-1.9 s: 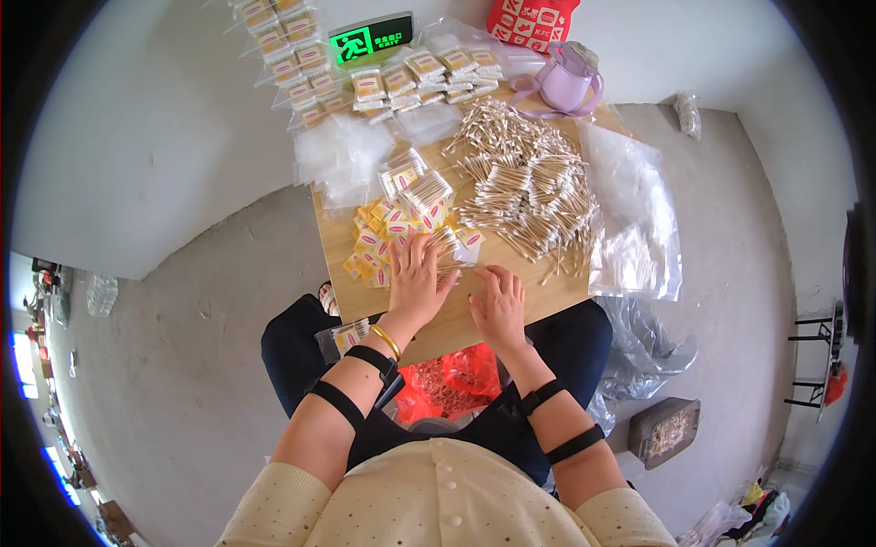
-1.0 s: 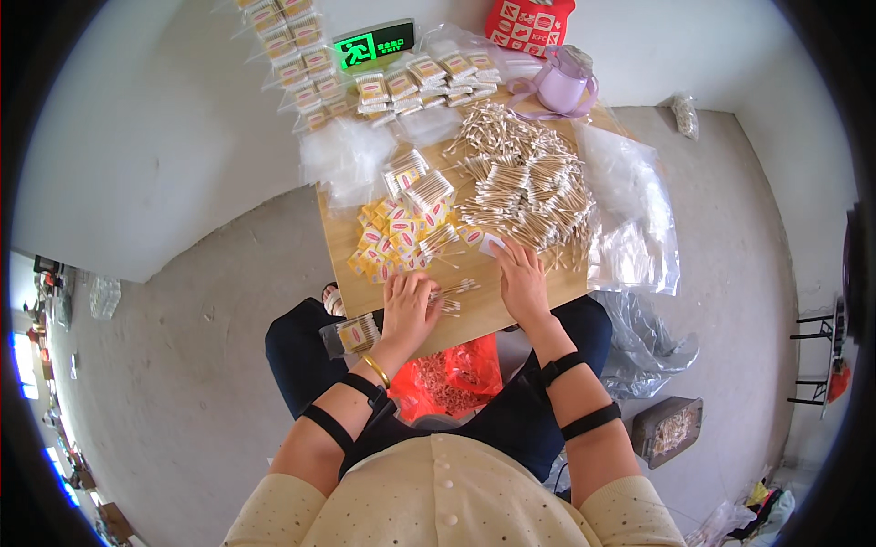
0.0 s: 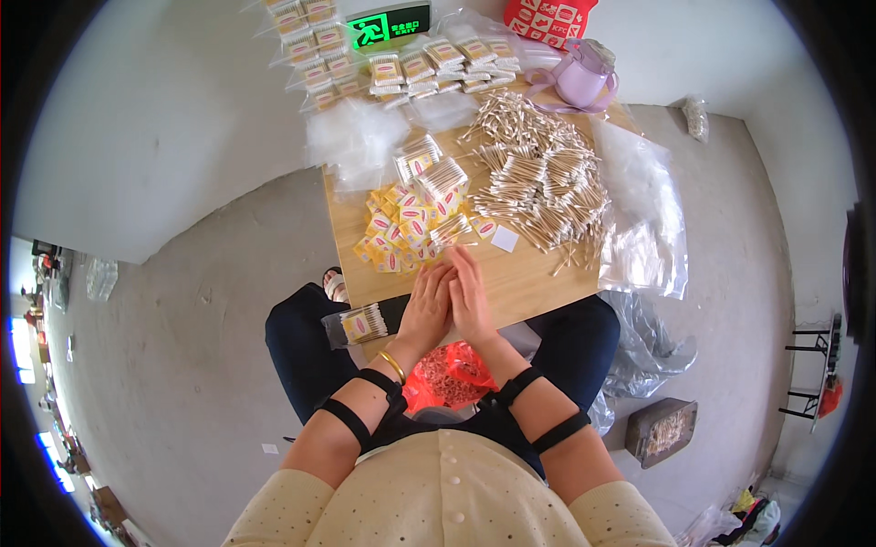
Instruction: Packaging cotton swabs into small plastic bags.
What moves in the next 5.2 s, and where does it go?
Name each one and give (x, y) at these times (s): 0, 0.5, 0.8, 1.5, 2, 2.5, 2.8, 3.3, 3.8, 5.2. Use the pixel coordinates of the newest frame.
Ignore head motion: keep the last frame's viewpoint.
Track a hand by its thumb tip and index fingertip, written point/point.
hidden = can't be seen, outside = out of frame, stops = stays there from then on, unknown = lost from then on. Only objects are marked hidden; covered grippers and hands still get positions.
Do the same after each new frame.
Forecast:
bunch of wooden cotton swabs: (454, 276) (449, 276) (456, 283) (458, 288) (457, 295) (450, 304) (450, 304) (456, 300) (455, 292) (444, 300)
left hand: (456, 302)/(455, 268) (454, 301)/(447, 263) (463, 327)/(456, 281) (458, 321)/(452, 276) (461, 328)/(445, 280) (458, 353)/(441, 306) (456, 354)/(441, 306) (463, 336)/(446, 284) (468, 320)/(446, 273) (455, 331)/(430, 282)
right hand: (457, 278)/(454, 249) (495, 288)/(488, 270) (487, 293)/(483, 274) (476, 283)/(461, 261) (498, 290)/(486, 272) (467, 328)/(469, 286) (466, 323)/(469, 284) (473, 305)/(477, 276) (482, 306)/(483, 280) (436, 319)/(453, 273)

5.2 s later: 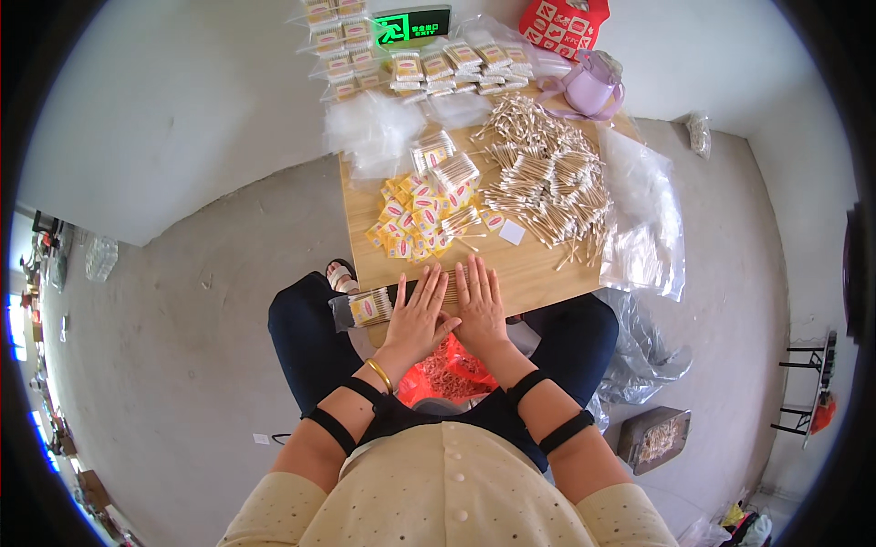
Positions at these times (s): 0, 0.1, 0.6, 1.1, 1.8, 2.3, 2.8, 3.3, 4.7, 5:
left hand: (459, 320)/(437, 271) (458, 319)/(442, 272) (447, 312)/(424, 263) (424, 332)/(412, 282) (427, 333)/(414, 283) (429, 333)/(414, 283) (430, 333)/(413, 283) (431, 334)/(440, 292) (426, 363)/(425, 347) (423, 360)/(422, 345)

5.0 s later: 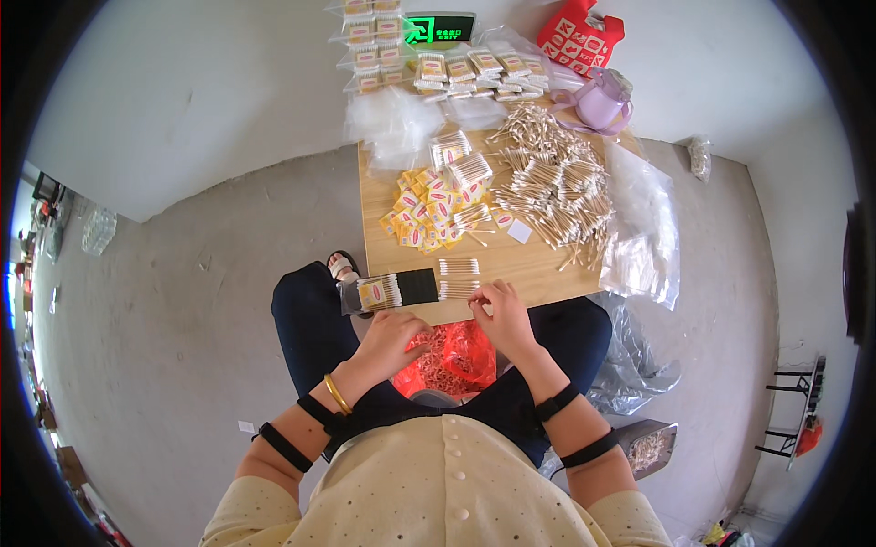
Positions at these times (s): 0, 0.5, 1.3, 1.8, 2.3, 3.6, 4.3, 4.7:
left hand: (426, 349)/(426, 334) (430, 343)/(431, 328) (431, 349)/(438, 322) (433, 348)/(441, 321) (433, 347)/(441, 319) (437, 335)/(440, 313) unknown
right hand: (474, 307)/(475, 302) (470, 310)/(464, 299) (469, 306)/(463, 296) (469, 301)/(464, 290) (471, 291)/(463, 279) (475, 285)/(469, 264) (442, 309)/(467, 264) (442, 309)/(465, 264)

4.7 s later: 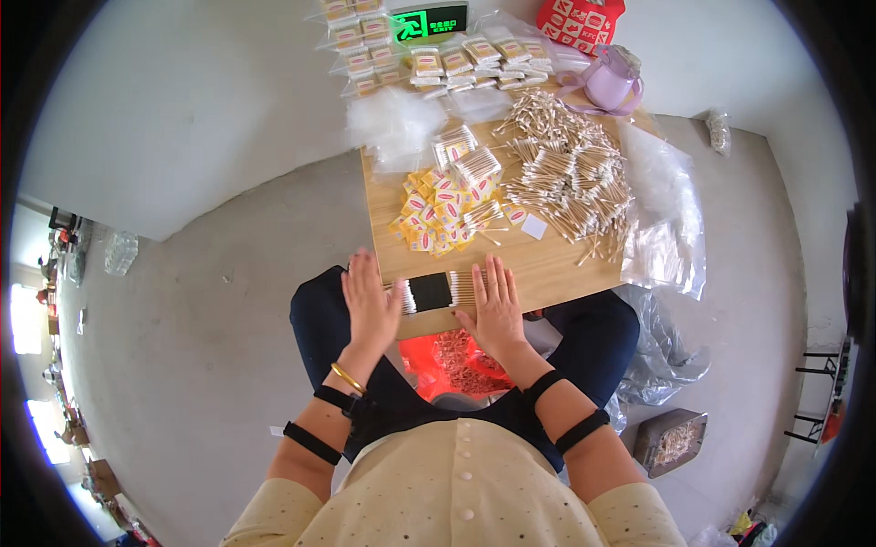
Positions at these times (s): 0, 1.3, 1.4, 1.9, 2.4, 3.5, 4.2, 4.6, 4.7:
bunch of wooden cotton swabs: (464, 289) (417, 296) (418, 295) (405, 297) (402, 298) hidden hidden hidden hidden
bunch of wooden cotton swabs: (482, 216) (482, 216) (482, 216) (482, 216) (482, 216) (482, 216) (485, 216) (494, 246) (492, 245)
left hand: (408, 286)/(377, 258) (358, 276)/(372, 294) (360, 276)/(370, 294) (371, 274)/(375, 288) (369, 286)/(382, 293) (452, 266)/(444, 248) (478, 242)/(473, 234) (488, 290)/(490, 249) (492, 298)/(491, 250)
right hand: (459, 311)/(480, 264) (423, 318)/(440, 268) (422, 320)/(438, 268) (402, 326)/(418, 270) (414, 312)/(417, 274) (500, 250)/(507, 258) (504, 264)/(508, 263) (515, 279)/(524, 263) (515, 282)/(523, 264)

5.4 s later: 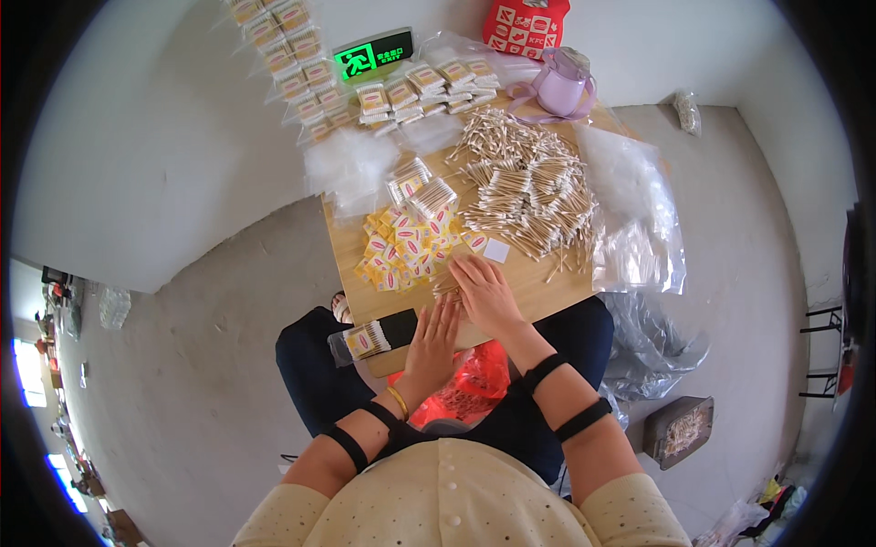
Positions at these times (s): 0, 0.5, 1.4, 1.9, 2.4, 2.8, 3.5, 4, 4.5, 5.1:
bunch of wooden cotton swabs: (446, 284) (463, 308) (463, 311) (462, 303) (464, 299) (461, 296) (461, 294) (461, 293) (456, 305) (459, 305)
right hand: (464, 292)/(452, 261) (493, 301)/(490, 275) (463, 292)/(464, 289) (475, 274)/(472, 272) (481, 322)/(485, 281) (475, 314)/(486, 275) (488, 313)/(496, 282) (492, 313)/(497, 279) (483, 317)/(489, 280) (436, 309)/(446, 271)

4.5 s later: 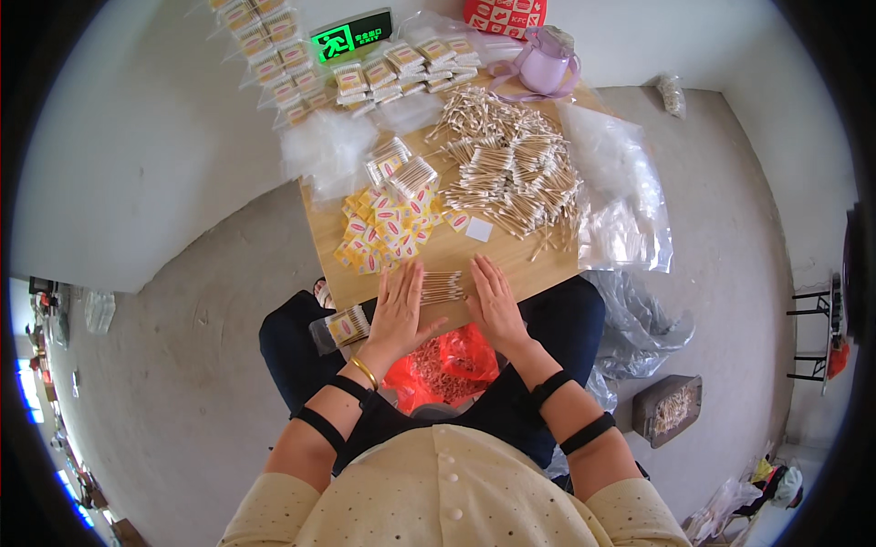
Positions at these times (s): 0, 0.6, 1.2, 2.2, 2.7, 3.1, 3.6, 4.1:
left hand: (446, 320)/(425, 266) (438, 311)/(422, 270) (450, 293)/(438, 251) (406, 318)/(405, 311) (402, 315)/(404, 312) stops
right hand: (468, 299)/(473, 261) (420, 291)/(429, 253) (474, 306)/(474, 276) (448, 325)/(436, 301) (448, 311)/(438, 294) (450, 303)/(439, 287) (452, 297)/(441, 280) (483, 273)/(479, 258)

